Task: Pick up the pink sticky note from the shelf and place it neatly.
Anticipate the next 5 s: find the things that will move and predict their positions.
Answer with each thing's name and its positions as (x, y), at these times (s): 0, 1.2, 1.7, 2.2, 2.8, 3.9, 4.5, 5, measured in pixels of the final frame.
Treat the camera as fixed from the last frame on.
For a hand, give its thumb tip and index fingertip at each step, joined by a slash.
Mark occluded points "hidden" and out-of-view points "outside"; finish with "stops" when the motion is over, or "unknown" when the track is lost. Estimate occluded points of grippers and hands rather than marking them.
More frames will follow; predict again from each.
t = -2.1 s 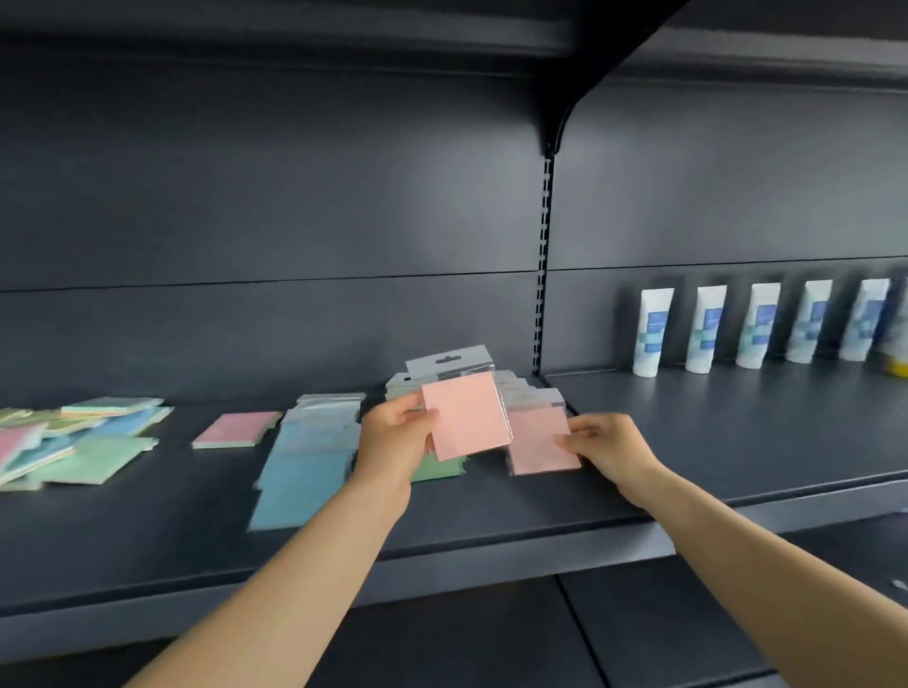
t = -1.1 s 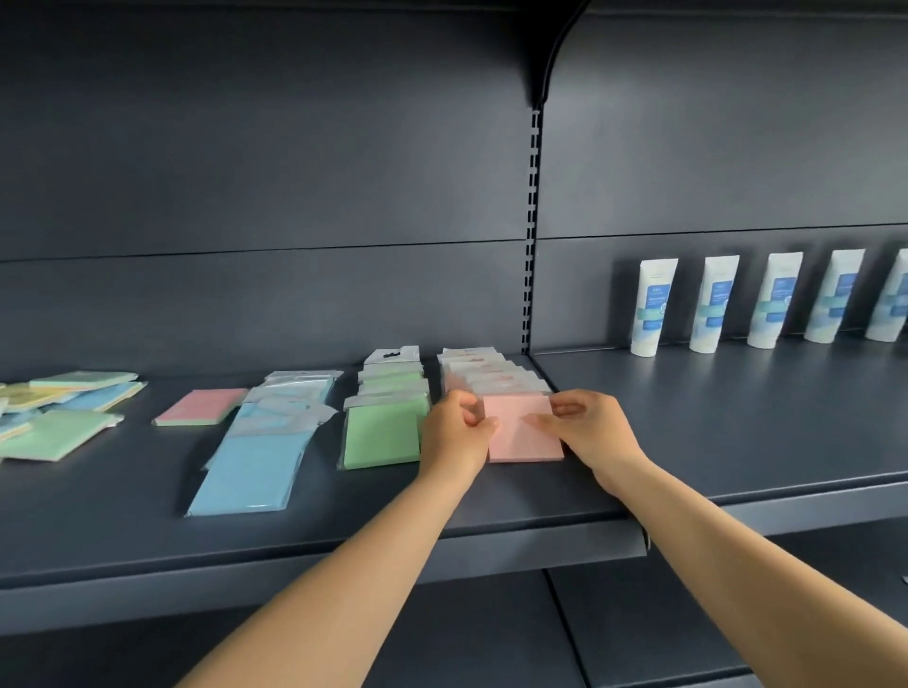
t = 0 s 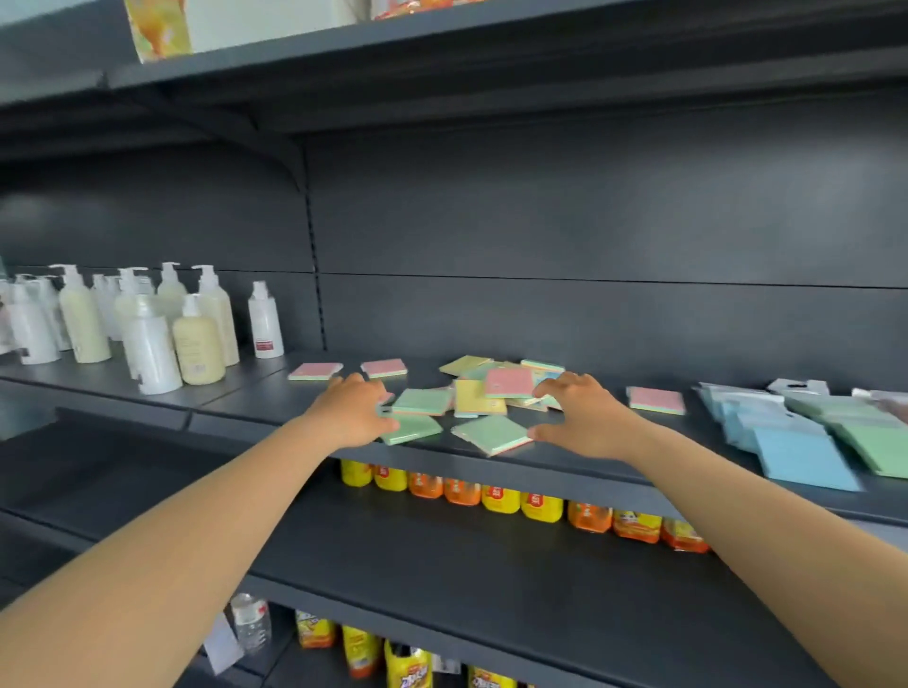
pink sticky note pad: (315, 372) (317, 374) (319, 373) (404, 315) (601, 358) (652, 402) (652, 406) (643, 405)
pink sticky note pad: (383, 367) (384, 369) (392, 367) (459, 331) (660, 402) hidden hidden hidden
left hand: (400, 422)/(388, 396) (318, 378)/(321, 361) (324, 376)/(318, 370) (394, 312)/(395, 305) (584, 346)/(588, 350) (633, 393)/(643, 387) (638, 400)/(630, 409) (481, 368)/(471, 356)
right hand: (525, 425)/(531, 385) (383, 368)/(392, 351) (380, 371)/(401, 361) (468, 328)/(468, 322) (676, 390)/(673, 380) (665, 384)/(672, 371) (672, 391)/(675, 376) (551, 363)/(560, 343)

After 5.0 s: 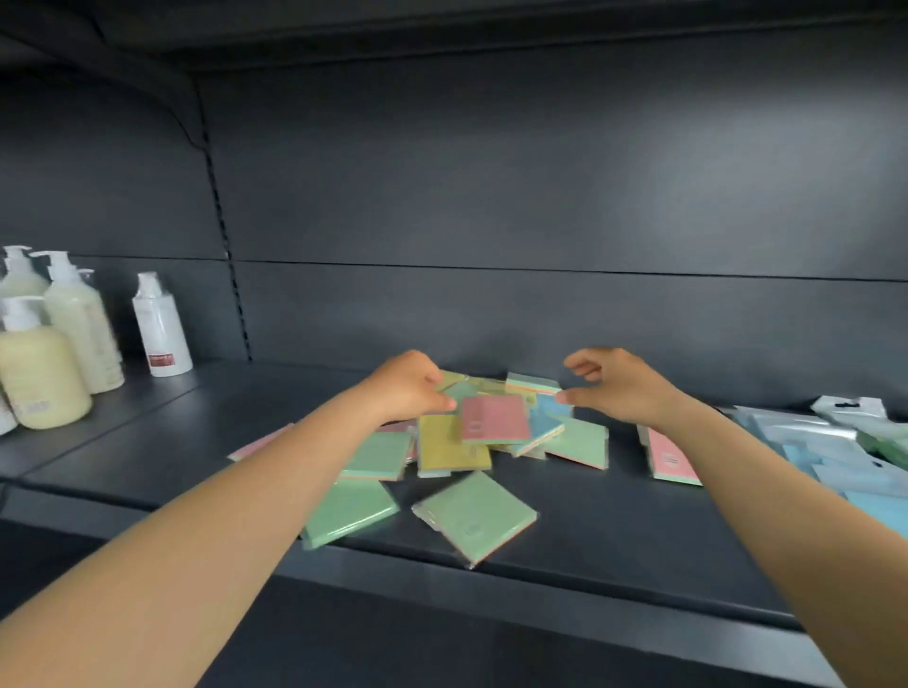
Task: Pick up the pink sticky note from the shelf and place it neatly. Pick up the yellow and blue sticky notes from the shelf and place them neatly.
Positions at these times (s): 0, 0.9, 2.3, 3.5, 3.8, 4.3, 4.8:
pink sticky note pad: (261, 444) (279, 441) (581, 401) (739, 430) (735, 470) (715, 477) (718, 475)
pink sticky note pad: (494, 418) (502, 426) (740, 486) (726, 510) (726, 510) (726, 510) hidden
left hand: (456, 405)/(442, 391) (270, 468)/(305, 425) (564, 397)/(565, 382) (700, 441)/(688, 423) (697, 476)/(686, 477) (637, 460)/(618, 460) (451, 453)/(439, 423)
right hand: (554, 397)/(563, 365) (467, 435)/(504, 393) (748, 474)/(766, 465) (770, 452)/(767, 446) (759, 451)/(746, 443) (722, 447)/(726, 432) (531, 428)/(563, 401)

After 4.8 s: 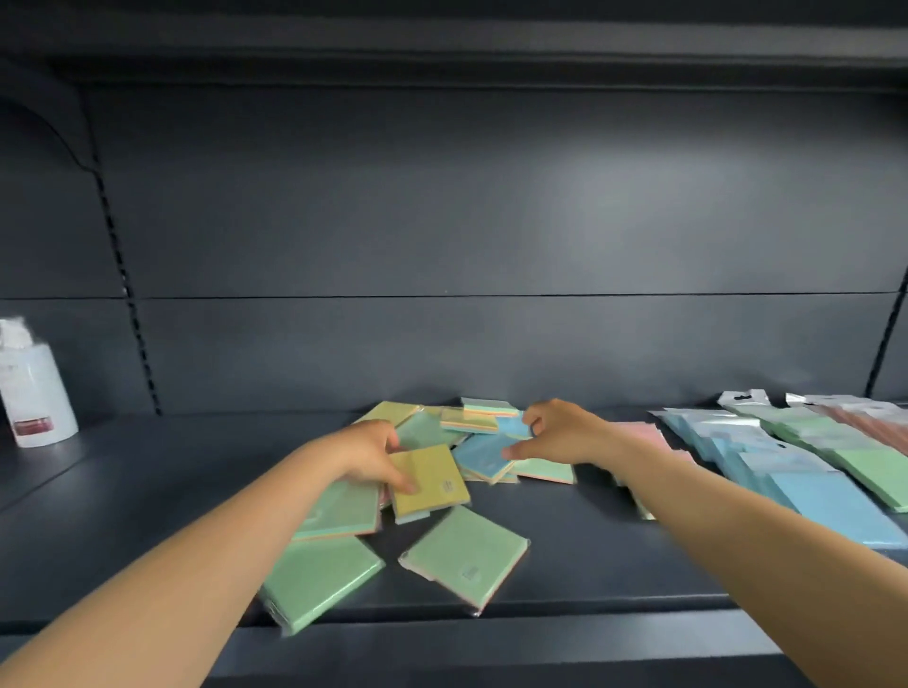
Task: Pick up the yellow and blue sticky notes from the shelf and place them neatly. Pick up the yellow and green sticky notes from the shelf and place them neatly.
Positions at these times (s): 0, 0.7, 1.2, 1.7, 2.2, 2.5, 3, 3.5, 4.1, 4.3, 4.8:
yellow sticky note pad: (428, 479) (416, 440) (376, 419) (380, 419) (287, 420) (168, 435) (110, 446) (135, 454) (142, 460) stops
blue sticky note pad: (487, 454) (505, 462) (505, 465) (527, 430) (458, 424) (329, 419) (214, 443) (224, 450) stops
left hand: (420, 491)/(400, 460) (407, 436)/(411, 423) (370, 393)/(377, 387) (367, 426)/(375, 413) (288, 408)/(285, 407) (158, 427)/(169, 420) (119, 439)/(120, 433) (143, 449)/(109, 449) (171, 413)/(179, 394) (255, 406)/(263, 396) (395, 421)/(362, 417)
right hand: (499, 452)/(522, 420) (516, 456)/(527, 452) (515, 468)/(517, 458) (539, 440)/(541, 428) (471, 437)/(469, 425) (335, 426)/(341, 419) (232, 443)/(224, 445) (258, 450)/(250, 458) (279, 430)/(294, 441) (368, 401)/(391, 404) (515, 423)/(530, 412)

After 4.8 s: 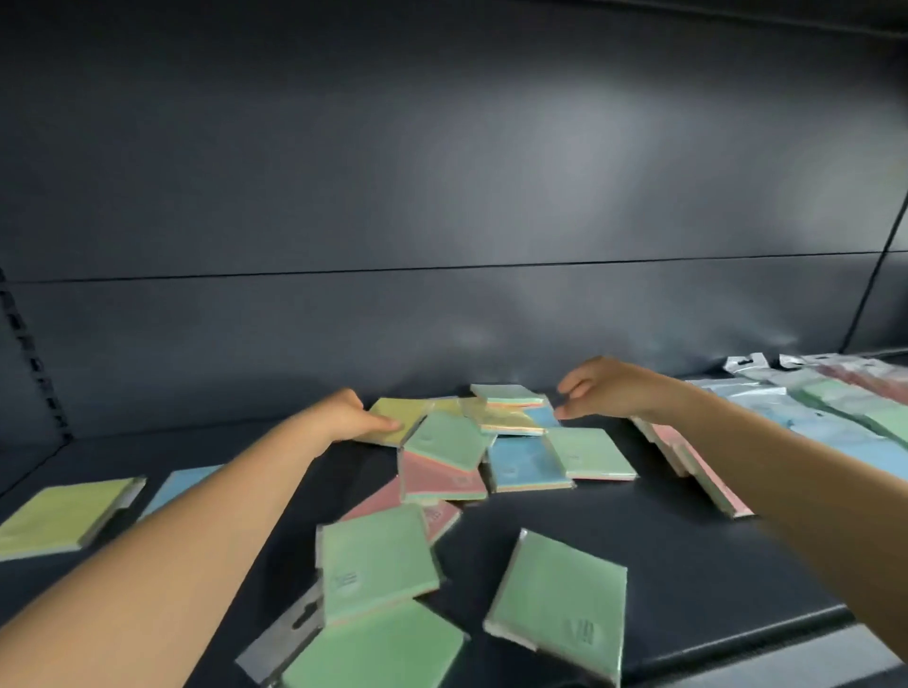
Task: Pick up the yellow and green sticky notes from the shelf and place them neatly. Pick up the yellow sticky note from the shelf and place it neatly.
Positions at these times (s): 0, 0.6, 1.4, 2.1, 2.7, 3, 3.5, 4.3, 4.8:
yellow sticky note pad: (393, 420) (385, 408) (184, 420) outside (0, 612) outside outside stops
green sticky note pad: (590, 452) (593, 455) (497, 423) (281, 477) (286, 492) (288, 493) (299, 483) stops
left hand: (402, 423)/(355, 419) (385, 429)/(377, 412) (174, 417)/(167, 410) outside outside outside (275, 472)/(231, 466) (502, 419)/(444, 427) (493, 432)/(456, 420)
right hand: (553, 416)/(561, 399) (576, 447)/(563, 416) (502, 406)/(489, 393) (306, 463)/(319, 445) (318, 470)/(338, 473) (314, 467)/(345, 468) (454, 408)/(459, 383) (520, 389)/(552, 388) (492, 400)/(505, 395)

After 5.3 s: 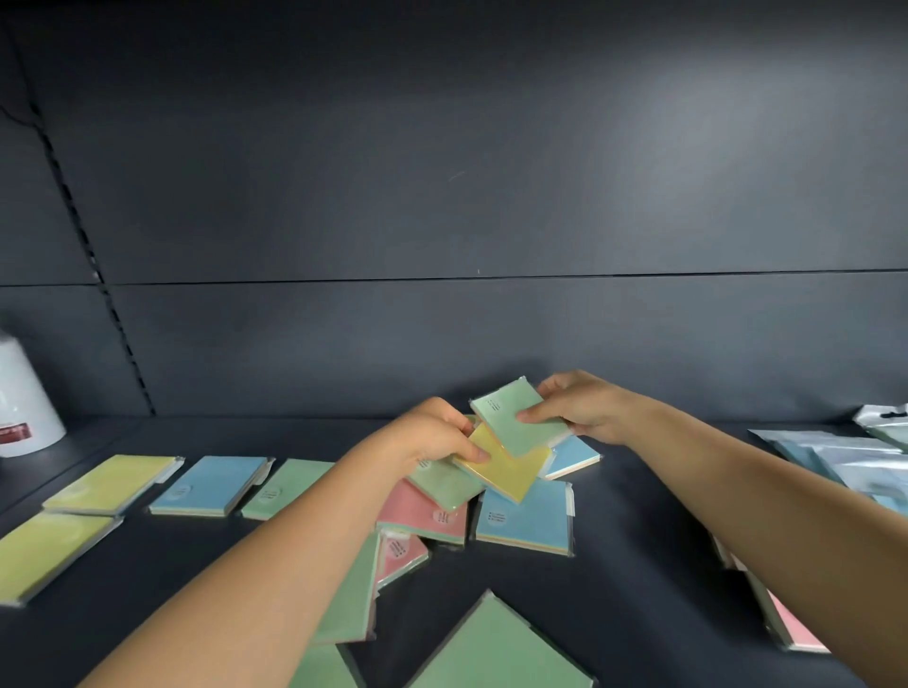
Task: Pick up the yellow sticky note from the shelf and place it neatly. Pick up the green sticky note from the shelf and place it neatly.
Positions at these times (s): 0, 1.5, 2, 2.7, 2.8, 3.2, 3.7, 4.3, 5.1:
yellow sticky note pad: (506, 462) (74, 466) (63, 478) (68, 514) stops
green sticky note pad: (519, 416) (294, 483) (286, 493) stops
green sticky note pack with hang tab: (324, 668) (324, 668) (324, 668) (324, 668) (324, 668) (324, 668) (324, 668) outside outside
green sticky note pad: (497, 648) (497, 648) (497, 648) (497, 648) (497, 648) (497, 648) (497, 648) (489, 671) (513, 648)
left hand: (487, 460)/(487, 447) (59, 479)/(56, 480) (57, 490)/(26, 491) (62, 494)/(41, 515) (62, 502)/(51, 516) (18, 508)/(15, 491) outside outside/(241, 676) outside
right hand: (516, 422)/(523, 408) (310, 470)/(328, 463) (92, 454)/(126, 456) (85, 496)/(114, 513) (85, 503)/(122, 525) (101, 536)/(169, 495) outside outside (508, 642)/(517, 593)

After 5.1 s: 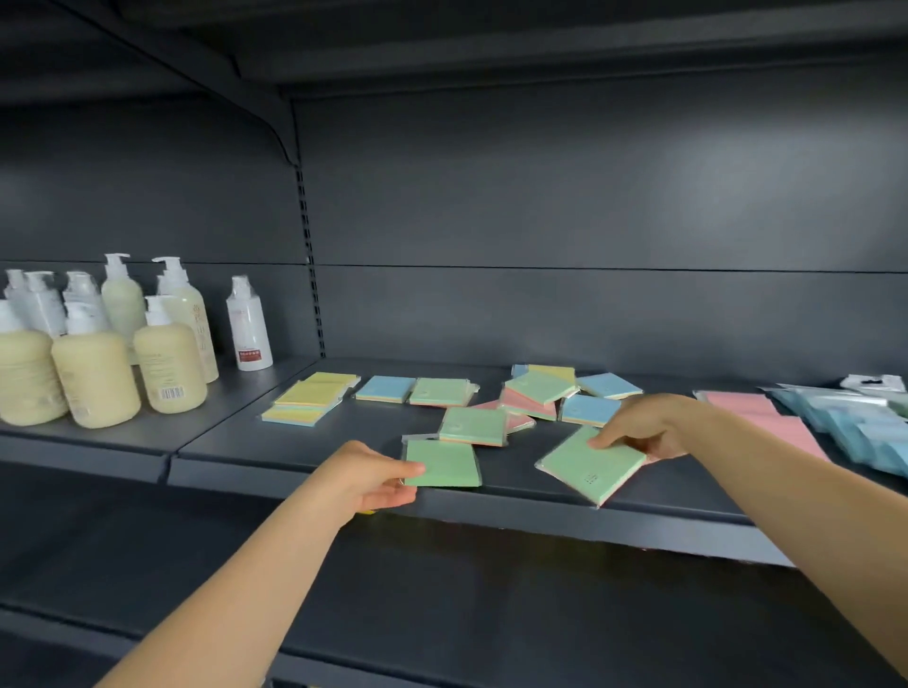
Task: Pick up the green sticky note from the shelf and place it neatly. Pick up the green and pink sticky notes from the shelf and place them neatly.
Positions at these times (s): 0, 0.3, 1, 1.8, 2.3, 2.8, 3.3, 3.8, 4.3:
green sticky note pack with hang tab: (443, 462) (391, 452) (392, 388) (905, 496) outside outside outside outside outside
green sticky note pad: (592, 464) (534, 381) (450, 388) stops
left hand: (427, 472)/(412, 473) (366, 456)/(367, 452) (377, 409)/(379, 397) (888, 531)/(856, 509) outside outside outside outside/(891, 420) (527, 457)/(494, 429)
right hand: (591, 452)/(594, 439) (545, 372)/(540, 370) (472, 369)/(480, 377) outside outside outside outside outside (705, 448)/(712, 411)

